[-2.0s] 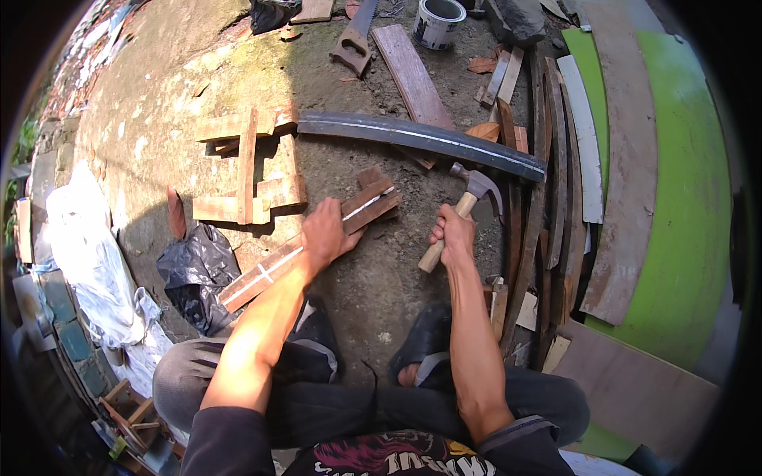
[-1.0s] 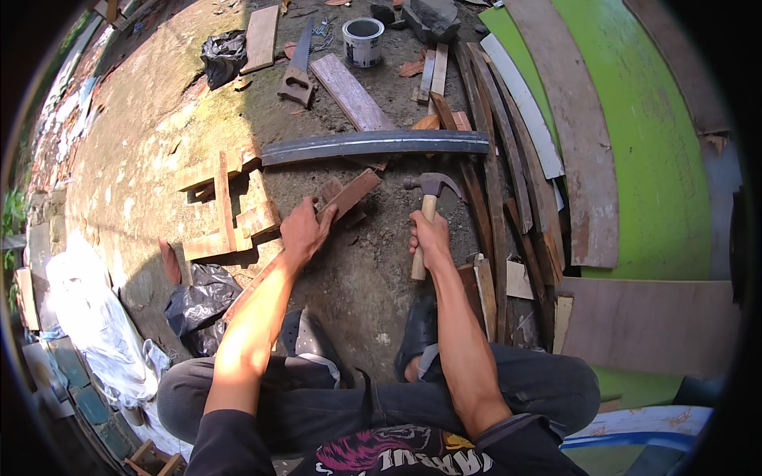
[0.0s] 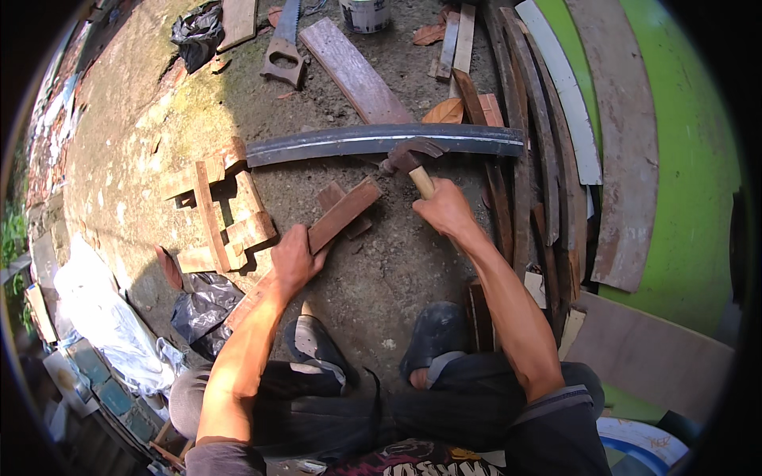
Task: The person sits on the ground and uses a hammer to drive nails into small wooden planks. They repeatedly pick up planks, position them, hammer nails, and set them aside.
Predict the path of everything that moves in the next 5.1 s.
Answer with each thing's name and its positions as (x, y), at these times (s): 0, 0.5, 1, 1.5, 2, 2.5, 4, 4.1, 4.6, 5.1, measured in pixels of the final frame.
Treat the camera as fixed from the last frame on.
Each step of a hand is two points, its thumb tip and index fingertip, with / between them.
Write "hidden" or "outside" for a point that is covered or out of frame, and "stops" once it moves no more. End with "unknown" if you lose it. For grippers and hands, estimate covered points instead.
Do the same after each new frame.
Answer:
claw hammer with wooden handle: (423, 182) (430, 182) (446, 168) (457, 167) (437, 173) (441, 177) (401, 201) (400, 215) (461, 242) (457, 258)
long brown wooden plank: (304, 250) (300, 250) (298, 253) (295, 251) (295, 245) (293, 245) (283, 251) (285, 248) (309, 238) (298, 248)
left hand: (324, 245)/(305, 233) (322, 250)/(303, 237) (320, 251)/(301, 235) (319, 250)/(300, 237) (318, 246)/(300, 234) (319, 246)/(300, 234) (312, 250)/(291, 238) (316, 248)/(291, 239) (324, 214)/(318, 214) (343, 240)/(318, 205)
right hand: (421, 195)/(428, 194) (422, 201)/(426, 197) (430, 183)/(437, 183) (435, 184)/(442, 188) (419, 191)/(425, 191) (423, 193)/(429, 196) (401, 210)/(403, 211) (399, 233)/(404, 231) (479, 266)/(482, 263) (473, 277)/(480, 263)

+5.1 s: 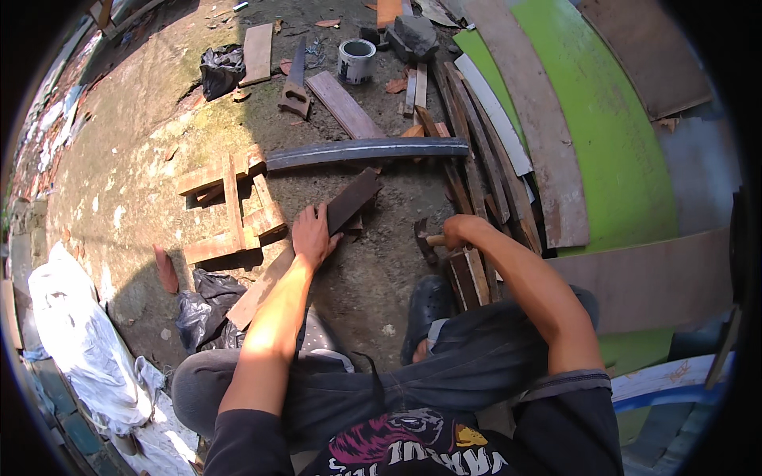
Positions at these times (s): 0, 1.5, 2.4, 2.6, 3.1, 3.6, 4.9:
claw hammer with wooden handle: (437, 240) (475, 202) (459, 206) (461, 209) (464, 208) (453, 216) (427, 216)
long brown wooden plank: (302, 244) (350, 249) (351, 268) stops
small wooden block: (354, 220) (354, 220) (354, 220) (351, 203) (357, 208) (361, 216) (331, 220)
left hand: (344, 232)/(324, 202) (338, 204)/(319, 199) (359, 237)/(325, 216) (371, 227)/(342, 197) (366, 210)/(356, 192) (372, 225)/(366, 194) (342, 233)/(329, 202)
right hand: (453, 250)/(456, 243) (494, 205)/(490, 191) (480, 209)/(474, 195) (481, 212)/(475, 197) (482, 210)/(483, 192) (465, 219)/(468, 203) (419, 193)/(422, 202)

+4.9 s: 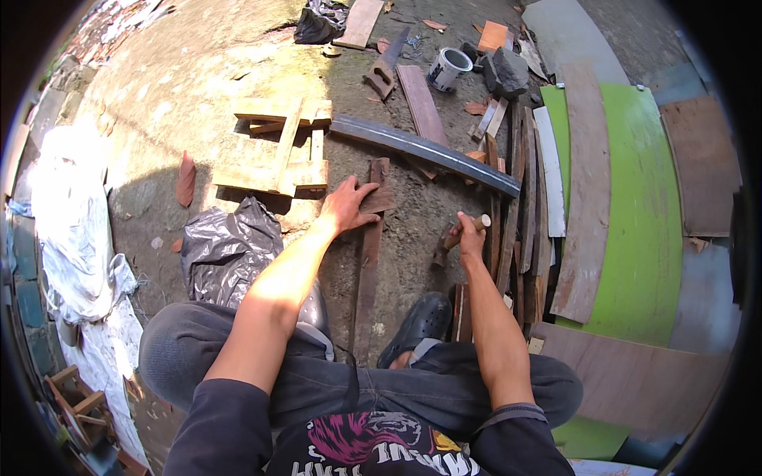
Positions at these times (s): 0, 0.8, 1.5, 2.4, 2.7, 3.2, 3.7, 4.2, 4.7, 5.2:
claw hammer with wooden handle: (458, 236) (412, 171) (414, 156) (419, 174) (411, 172) (400, 160) (415, 161) stops
small wooden block: (371, 201) (371, 194) (383, 203) (376, 200) (371, 204) (382, 204) (392, 206) (386, 204) stops
left hand: (376, 218)/(375, 185) (368, 172)/(352, 185) (377, 188)/(363, 193) (373, 183)/(358, 199) (372, 181)/(356, 194) (370, 185)/(358, 196) (378, 186)/(367, 197) (375, 185)/(366, 196) stops
right hand: (460, 212)/(459, 221) (409, 119)/(415, 139) (401, 103)/(409, 122) (413, 114)/(421, 139) (402, 115)/(411, 138) (388, 113)/(395, 128) (406, 113)/(412, 129) (406, 116)/(413, 132) (413, 129)/(416, 139) (414, 122)/(417, 134)

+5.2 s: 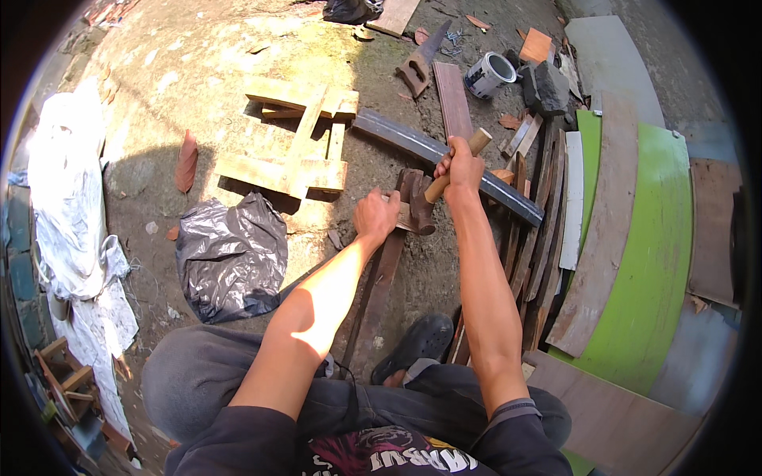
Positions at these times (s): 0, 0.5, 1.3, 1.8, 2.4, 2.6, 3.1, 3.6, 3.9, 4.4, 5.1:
claw hammer with wooden handle: (442, 183) (441, 180) (444, 181) (445, 176) (449, 183) (448, 183) (450, 183) (445, 170) (442, 168) (436, 171) (424, 171)
small wooden block: (404, 215) (406, 213) (409, 211) (409, 207) (415, 205) (414, 207) (410, 211) (418, 210) stops
dark grey beam with white stripe: (452, 159) (452, 159) (452, 159) (452, 159) (452, 159) (452, 159) (452, 159) (452, 159) (451, 171) (485, 175) (494, 153)
left hand: (395, 192)/(380, 198) (398, 188)/(385, 196) (400, 186)/(386, 196) (402, 182)/(389, 189) (407, 184)/(396, 192) (406, 181)/(393, 189) (409, 186)/(390, 195) (477, 137)/(464, 150) (479, 151)/(463, 164) (459, 172)/(441, 187) (444, 179)/(432, 188)
right hand: (452, 136)/(453, 149) (447, 132)/(451, 146) (450, 141)/(452, 151) (453, 129)/(453, 139) (457, 139)/(459, 148) (454, 135)/(456, 144) (451, 146)/(453, 160) (452, 155)/(444, 161) (468, 184)/(468, 164) (485, 194)/(501, 180) (508, 193)/(519, 174)

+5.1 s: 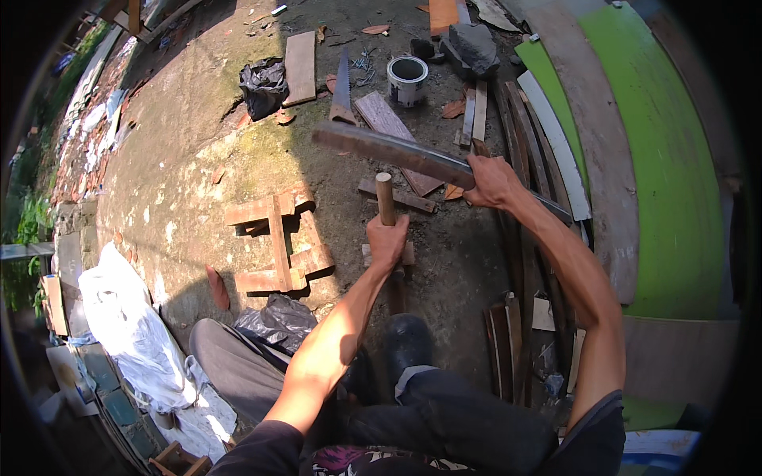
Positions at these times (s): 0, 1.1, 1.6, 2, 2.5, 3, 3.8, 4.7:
dark grey beam with white stripe: (444, 164) (471, 139) (475, 147) (489, 148) (451, 157) (431, 168) (417, 178) (442, 170)
left hand: (409, 216)/(401, 228) (413, 217)/(405, 231) (405, 219)/(397, 232) (407, 221)/(399, 234) (401, 221)/(392, 234) (394, 223)/(387, 233) (399, 225)/(391, 235) (399, 228)/(391, 238)
right hand: (475, 195)/(480, 169) (479, 168)/(492, 148) (475, 172)/(483, 149) (480, 170)/(488, 148) (465, 185)/(466, 159) (457, 186)/(456, 155) (455, 187)/(459, 157) (469, 184)/(468, 159)

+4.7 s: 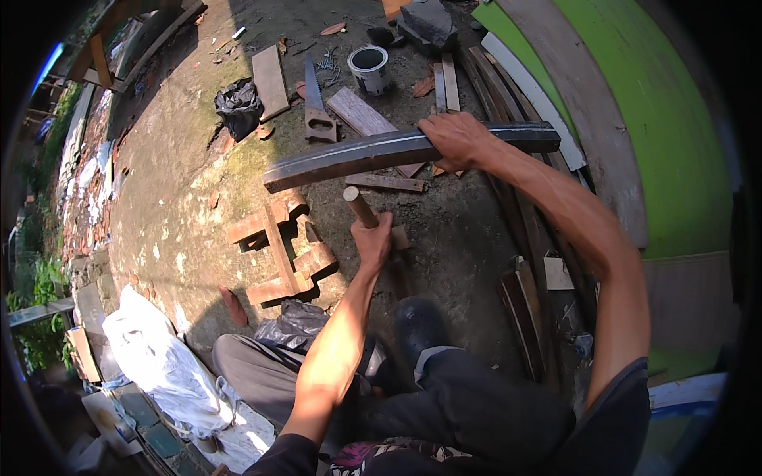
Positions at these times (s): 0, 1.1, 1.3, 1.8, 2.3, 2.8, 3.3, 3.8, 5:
claw hammer with wooden handle: (368, 220) (371, 253) (399, 276) (311, 251) (303, 249) (318, 251) (429, 270) (512, 263) (489, 276)
dark grey beam with white stripe: (411, 148) (401, 203) (431, 169) (457, 192) (437, 206) stops
left hand: (385, 214)/(379, 226) (395, 234)/(387, 245) (414, 266)/(404, 277) (323, 233)/(324, 252) (323, 235)/(319, 256) (339, 242)/(336, 258) (439, 282)/(433, 270) (394, 211)/(384, 204) (369, 207)/(363, 216)
right hand: (441, 155)/(434, 130) (439, 192)/(427, 171) (454, 188)/(456, 161) (450, 207)/(468, 180) (379, 240)/(375, 240) (343, 158)/(359, 152) (444, 292)/(461, 270) (529, 302)/(547, 277) (505, 299)/(514, 279)

